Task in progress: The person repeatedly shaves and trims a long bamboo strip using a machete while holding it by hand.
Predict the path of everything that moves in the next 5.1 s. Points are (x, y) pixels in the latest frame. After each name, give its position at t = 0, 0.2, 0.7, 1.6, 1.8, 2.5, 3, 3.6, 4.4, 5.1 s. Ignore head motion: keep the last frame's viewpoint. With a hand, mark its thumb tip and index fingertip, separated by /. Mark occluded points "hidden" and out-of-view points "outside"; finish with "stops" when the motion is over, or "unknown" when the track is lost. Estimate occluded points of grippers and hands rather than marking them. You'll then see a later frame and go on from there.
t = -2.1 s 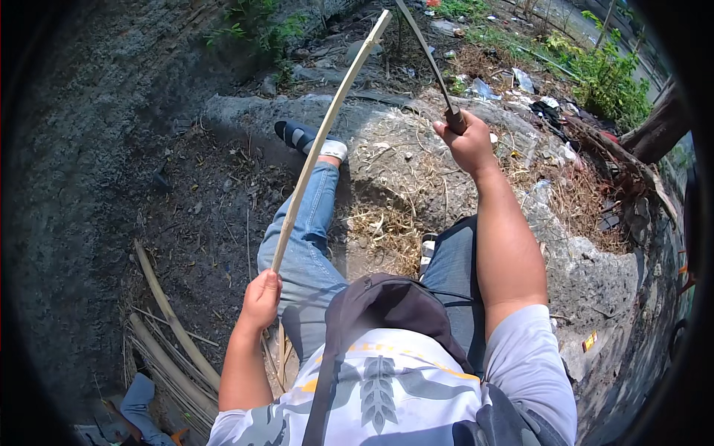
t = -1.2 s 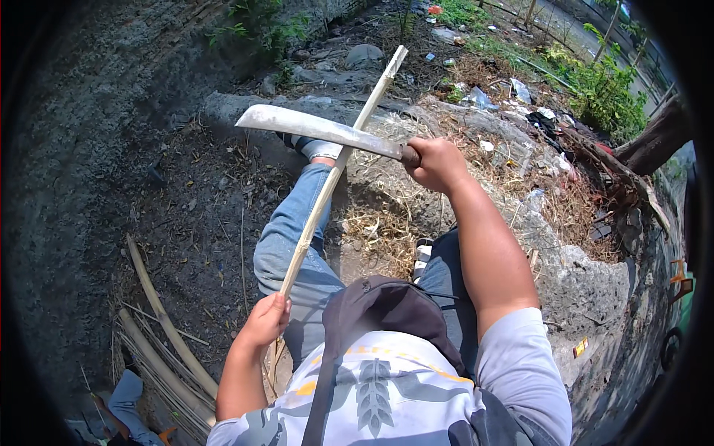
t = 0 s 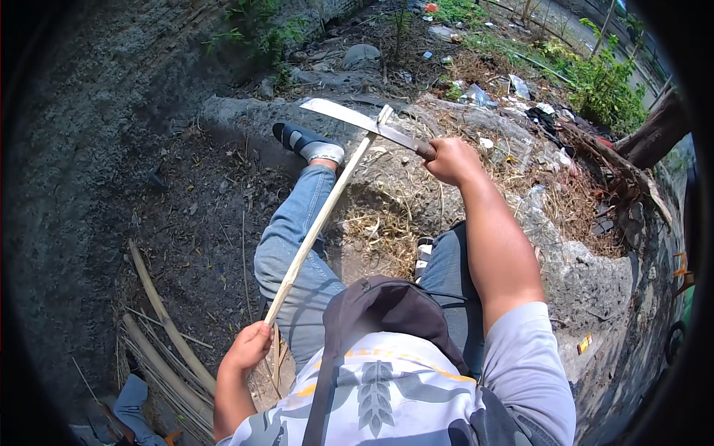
long pale bamboo strip: (321, 219) (326, 215) (289, 218) (313, 273) (307, 283) (277, 301) stops
machete: (371, 125) (346, 143) (470, 106) (438, 84) (436, 86) (441, 79) (437, 74) (452, 71) (447, 67) (444, 71)
left hand: (267, 322)/(272, 338) (273, 321)/(279, 338) (246, 343)/(253, 359) (280, 324)/(267, 315) (282, 327)/(265, 311) (303, 324)/(284, 304) outside outside outside/(480, 435) outside/(488, 444)
right hand: (429, 162)/(432, 153) (420, 161)/(420, 156) (459, 145)/(464, 152) (432, 137)/(443, 145) (429, 138)/(440, 145) (425, 127)/(434, 132) (432, 130)/(445, 137) (440, 124)/(448, 131) stops

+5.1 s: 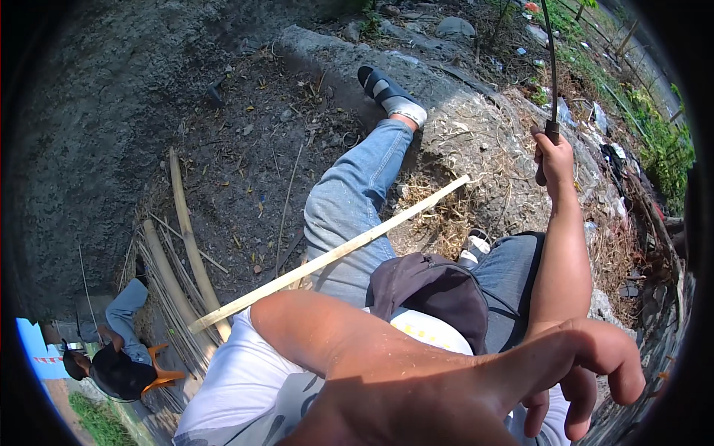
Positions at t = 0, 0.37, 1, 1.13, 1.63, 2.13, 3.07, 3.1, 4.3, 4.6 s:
long pale bamboo strip: (329, 258) (329, 258) (329, 258) (329, 258) (329, 258) (329, 258) (371, 220) (370, 219) (439, 115) (441, 119)
machete: (554, 83) (549, 84) (545, 88) (554, 87) (534, 82) (528, 90) (481, 80) (477, 78) (379, 152) (396, 132)
right hand: (533, 131)/(535, 139) (528, 132)/(534, 145) (525, 135)/(532, 146) (530, 133)/(538, 145) (525, 136)/(533, 145) (516, 140)/(524, 146) (499, 152)/(510, 153) (495, 153)/(507, 155) (465, 175)/(469, 164) (483, 174)/(483, 158)

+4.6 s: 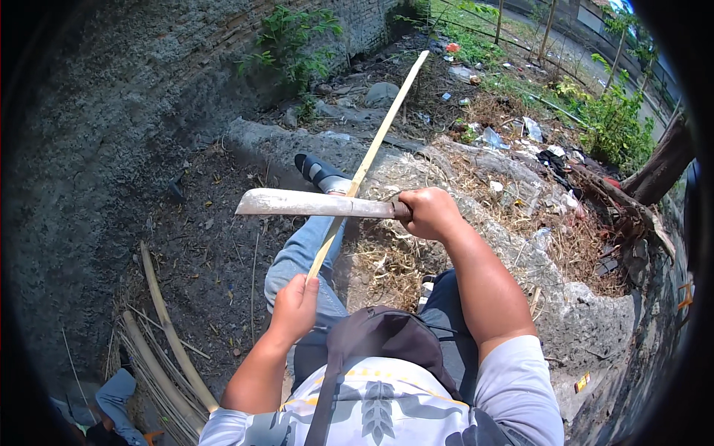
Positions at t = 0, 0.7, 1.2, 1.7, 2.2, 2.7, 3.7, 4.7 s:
long pale bamboo strip: (355, 186) (360, 196) (355, 196) (356, 193) (340, 199) (354, 198) (346, 210) (338, 202)
machete: (327, 205) (319, 222) (331, 201) (327, 199) (404, 125) (326, 210) (361, 150) (324, 228)
left hand: (315, 277)/(313, 288) (320, 281)/(319, 294) (311, 292)/(315, 304) (313, 285)/(318, 299) (293, 295)/(296, 310) (302, 294)/(301, 306) (293, 306)/(291, 317) (289, 306)/(291, 317)
right hand: (410, 221)/(406, 207) (399, 225)/(398, 217) (406, 214)/(407, 206) (398, 219)/(405, 210) (433, 184)/(440, 181) (405, 216)/(407, 207) (418, 197)/(420, 190) (403, 222)/(404, 213)

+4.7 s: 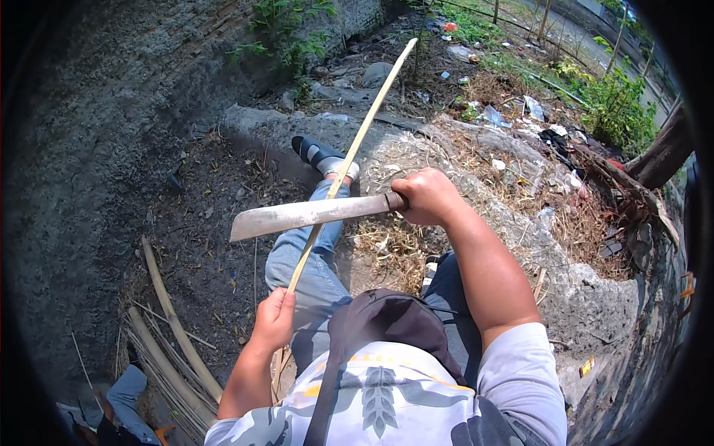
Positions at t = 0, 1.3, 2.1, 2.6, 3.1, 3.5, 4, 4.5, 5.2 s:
long pale bamboo strip: (337, 184) (349, 202) (341, 200) (349, 201) (353, 185) (334, 190) (347, 188) (355, 182) (347, 184)
machete: (324, 211) (315, 241) (344, 154) (323, 218) (325, 211) (353, 140) (352, 148) (325, 194) (312, 199)
left hand: (291, 293)/(293, 304) (324, 299)/(315, 306) (314, 302)/(308, 307) (315, 312)/(307, 315) (338, 285)/(326, 291) (311, 302)/(298, 306) (320, 319)/(310, 311) (328, 321)/(311, 307) (324, 310)/(312, 301)
right hand: (404, 202)/(405, 193) (395, 220)/(389, 209) (415, 189)/(414, 182) (407, 215)/(404, 203) (405, 206)/(406, 200) (417, 181)/(421, 173) (415, 183)/(424, 176) (406, 197)/(406, 188) (395, 204)/(394, 194)

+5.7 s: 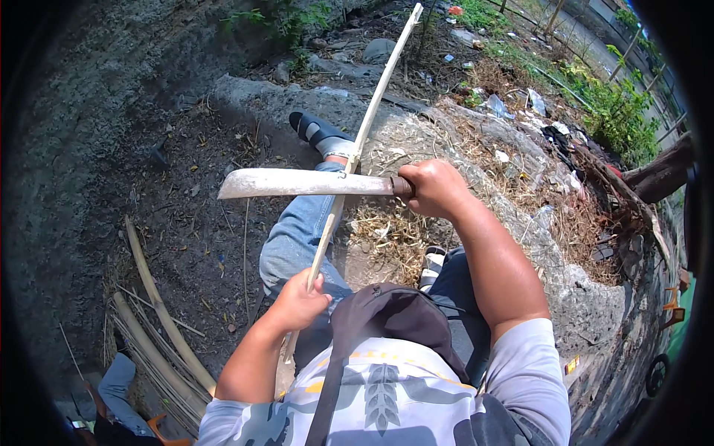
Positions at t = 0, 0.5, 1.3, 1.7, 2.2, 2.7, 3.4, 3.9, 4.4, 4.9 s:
long pale bamboo strip: (350, 167) (362, 183) (358, 185) (348, 179) (348, 188) (344, 186) (356, 192) (348, 181) (353, 185) (350, 178)
machete: (319, 183) (384, 104) (321, 199) (320, 167) (320, 176) (325, 169) (373, 112) (331, 160) (318, 216) (320, 200)
left hand: (330, 298)/(319, 289) (324, 312)/(317, 306) (316, 309)/(308, 303) (310, 303)/(303, 298) (303, 306)/(296, 302) (305, 302)/(300, 296) (298, 292)/(292, 307) (299, 288)/(304, 305) (297, 292)/(301, 305) (293, 291)/(300, 305)
right hand: (411, 199)/(409, 186) (425, 161)/(432, 156) (403, 202)/(405, 191) (408, 196)/(406, 180) (399, 210)/(398, 199) (408, 197)/(405, 187) (419, 165)/(430, 161) (413, 185)/(414, 177) (396, 206)/(399, 198) (402, 201)/(404, 191)

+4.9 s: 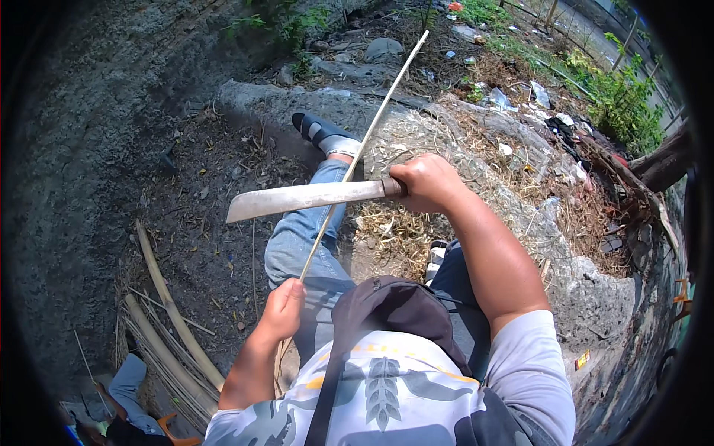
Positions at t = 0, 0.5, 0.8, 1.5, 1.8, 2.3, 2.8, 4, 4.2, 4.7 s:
long pale bamboo strip: (349, 173) (334, 164) (348, 179) (356, 195) (347, 191) (334, 195) (332, 190) (345, 186) (344, 186) (338, 182)
machete: (320, 195) (352, 113) (319, 202) (332, 183) (333, 163) (383, 104) (335, 154) (313, 212) (321, 181) (318, 197)
left hand: (297, 284)/(304, 298) (288, 284)/(294, 298) (297, 285)/(302, 298) (322, 315)/(310, 310) (318, 315)/(304, 313) (300, 323)/(285, 322) (314, 328)/(298, 321) (331, 316)/(313, 309) (328, 313)/(311, 307) (321, 307)/(307, 304)
right hand: (400, 193)/(402, 183) (415, 161)/(426, 156) (401, 194)/(401, 186) (412, 187)/(415, 179) (414, 184)/(415, 175) (429, 159)/(433, 152) (415, 176)/(419, 168) (394, 206)/(394, 198) (411, 193)/(408, 183) (406, 195)/(400, 185)

